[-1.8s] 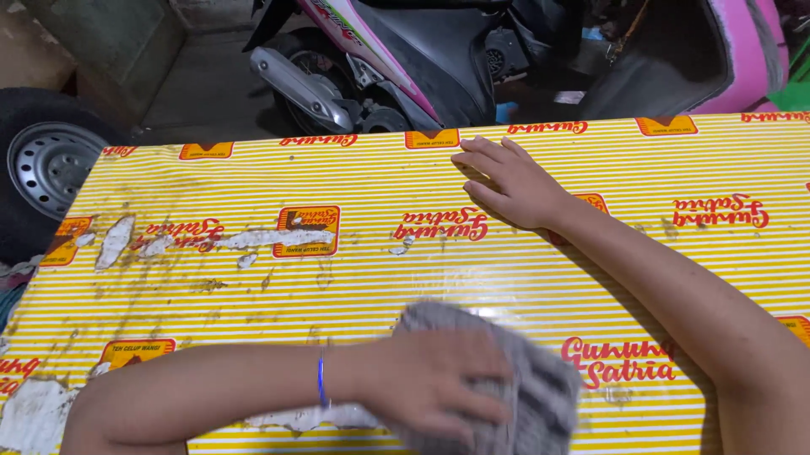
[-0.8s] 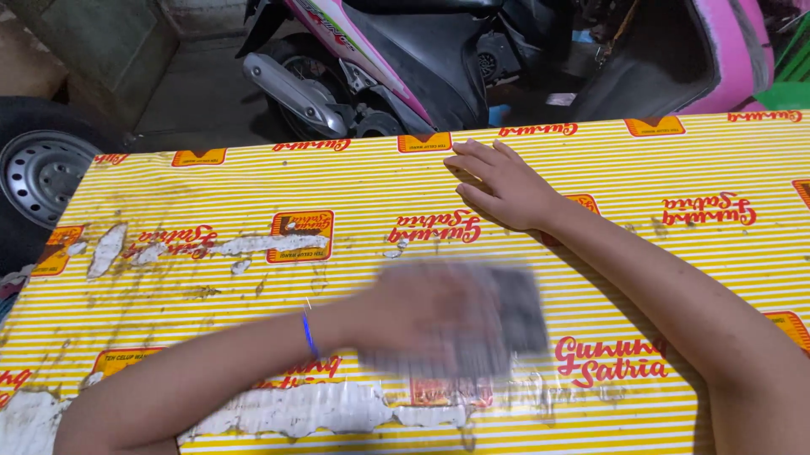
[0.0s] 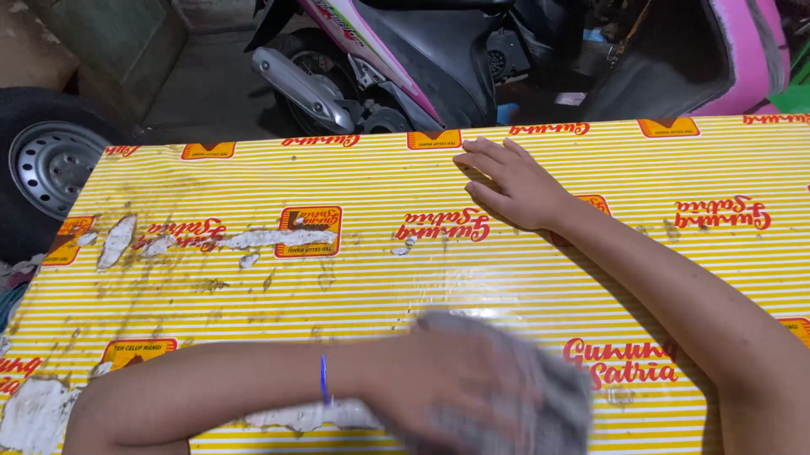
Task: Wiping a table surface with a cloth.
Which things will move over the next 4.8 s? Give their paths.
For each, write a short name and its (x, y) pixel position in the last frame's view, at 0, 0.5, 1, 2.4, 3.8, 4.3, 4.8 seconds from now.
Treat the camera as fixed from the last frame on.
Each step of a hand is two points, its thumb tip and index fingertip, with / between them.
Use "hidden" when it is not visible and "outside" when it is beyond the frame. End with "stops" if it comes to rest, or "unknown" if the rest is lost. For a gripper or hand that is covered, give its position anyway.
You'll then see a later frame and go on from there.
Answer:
gray striped cloth: (500, 385) (358, 181) (444, 238) (423, 199) (379, 245) (355, 385) (407, 202)
left hand: (465, 428)/(516, 407) (398, 217)/(397, 173) (436, 261)/(444, 209) (355, 163)/(345, 137) stops
right hand: (469, 190)/(459, 159) (466, 191)/(456, 160) (470, 185)/(456, 156) (408, 220)/(376, 173) (365, 271)/(344, 251) (380, 437)/(342, 417) (375, 201)/(372, 173)

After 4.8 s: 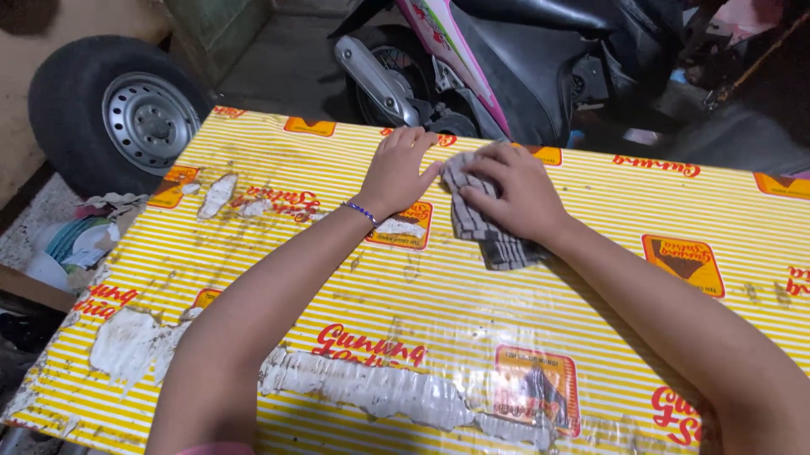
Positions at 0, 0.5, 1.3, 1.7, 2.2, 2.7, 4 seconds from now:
gray striped cloth: (494, 209) (422, 397) (422, 368) (475, 232) (505, 201) (517, 201) (516, 204)
left hand: (440, 166)/(434, 136) (441, 162)/(435, 135) (442, 162)/(437, 134) (444, 165)/(438, 135) (430, 227)/(435, 220) (424, 247)/(428, 237) (405, 241)/(413, 233)
right hand: (463, 202)/(464, 174) outside/(389, 440) (415, 415)/(376, 367) (459, 248)/(438, 221) (481, 201)/(478, 169) stops

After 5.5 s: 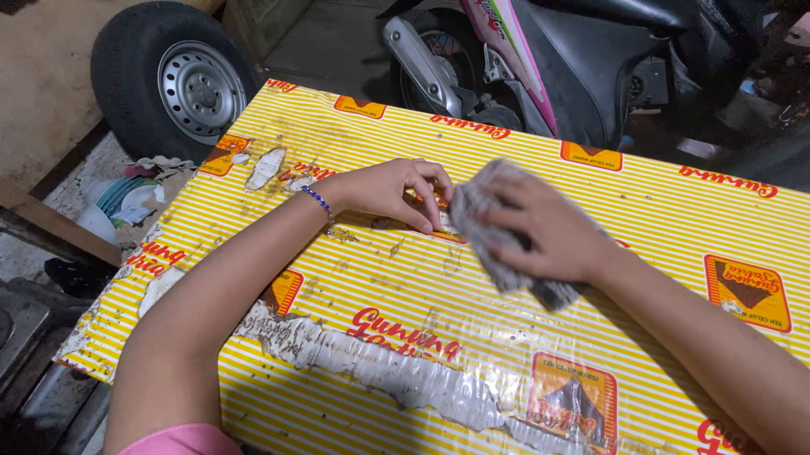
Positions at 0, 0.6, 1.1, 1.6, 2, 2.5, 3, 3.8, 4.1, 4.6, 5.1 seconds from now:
gray striped cloth: (519, 231) (524, 230) (530, 229) (521, 235) (492, 280) (558, 200) (511, 233) (469, 333) (486, 266) (509, 247) (523, 221)
left hand: (426, 235)/(439, 228) (437, 233)/(428, 227) (461, 235)/(456, 232) (405, 144)/(390, 150) (432, 196)/(431, 191) (431, 227)/(432, 223) (425, 232)/(436, 220) (419, 233)/(421, 231) (417, 226)/(419, 226) (407, 175)/(407, 173) (419, 219)/(411, 212)
right hand: (495, 251)/(482, 212) (485, 225)/(495, 199) (487, 225)/(496, 199) (477, 248)/(471, 207) (474, 312)/(445, 277) (519, 199)/(519, 161) (487, 238)/(484, 209) (461, 382)/(423, 350) (473, 297)/(445, 266) (480, 263)/(459, 219) (490, 224)/(487, 182)

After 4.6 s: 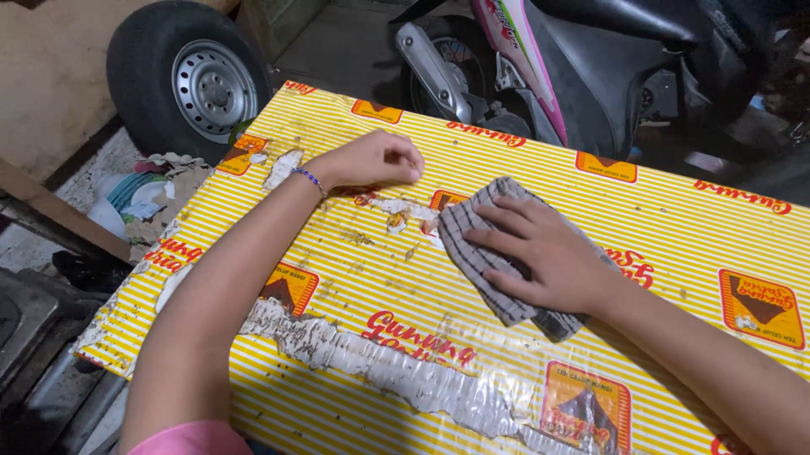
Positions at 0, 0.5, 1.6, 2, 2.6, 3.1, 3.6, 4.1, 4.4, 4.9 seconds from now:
gray striped cloth: (521, 255) (536, 230) (528, 238) (532, 175) (390, 313) (377, 141) (384, 326) (466, 155) (441, 180) (441, 180)
left hand: (420, 179)/(419, 177) (430, 224)/(422, 217) (396, 157)/(401, 148) (385, 144)/(388, 133) (365, 142)/(358, 118) (310, 64)/(338, 76) (343, 104)/(364, 117) (343, 191)/(321, 177) (360, 186)/(349, 190) (349, 204)/(342, 191)
right hand: (491, 271)/(472, 226) (502, 232)/(500, 190) (501, 238)/(495, 191) (499, 172)/(504, 128) (399, 355)/(365, 323) (340, 145)/(350, 105) (387, 362)/(340, 332) (432, 154)/(437, 115) (410, 190)/(402, 151) (410, 189)/(402, 148)

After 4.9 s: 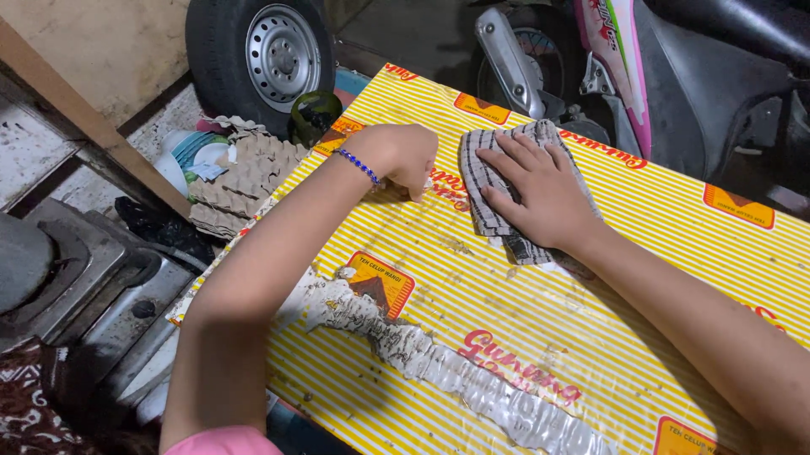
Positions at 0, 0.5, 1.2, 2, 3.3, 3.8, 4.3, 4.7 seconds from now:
gray striped cloth: (521, 190) (458, 276) (472, 261) (502, 285) (562, 169) (495, 277) (482, 204) (489, 225)
left hand: (415, 200)/(409, 185) (446, 153)/(431, 144) (403, 206)/(406, 192) (412, 171)/(411, 164) (397, 199)/(391, 195) (386, 133)/(387, 131) (399, 202)/(401, 192) (398, 199)/(403, 192)
right hand: (487, 195)/(483, 150) (435, 310)/(403, 262) (445, 308)/(411, 253) (486, 343)/(446, 300) (525, 169)/(528, 131) (484, 308)/(442, 272) (444, 217)/(436, 174) (459, 245)/(443, 199)

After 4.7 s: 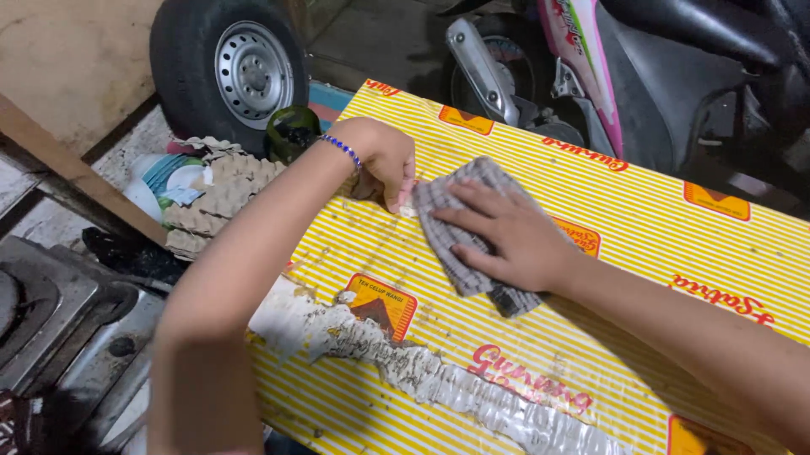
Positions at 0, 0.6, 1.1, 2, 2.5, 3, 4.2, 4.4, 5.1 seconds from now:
gray striped cloth: (485, 231) (481, 221) (411, 349) (487, 302) (550, 225) (610, 181) (538, 231) (552, 190) (466, 238)
left hand: (390, 212)/(393, 204) (398, 189)/(400, 190) (423, 143)/(412, 147) (437, 174)/(438, 168) (464, 217)/(466, 209) (467, 190)/(462, 190) (385, 313)/(375, 271) (373, 288)/(377, 271) (447, 165)/(434, 154)
right hand: (458, 254)/(437, 209) (467, 247)/(443, 217) (412, 387)/(370, 357) (489, 344)/(453, 304) (524, 240)/(511, 193) (572, 185)/(570, 149) (525, 259)/(493, 225) (518, 206)/(503, 173) (432, 265)/(410, 217)

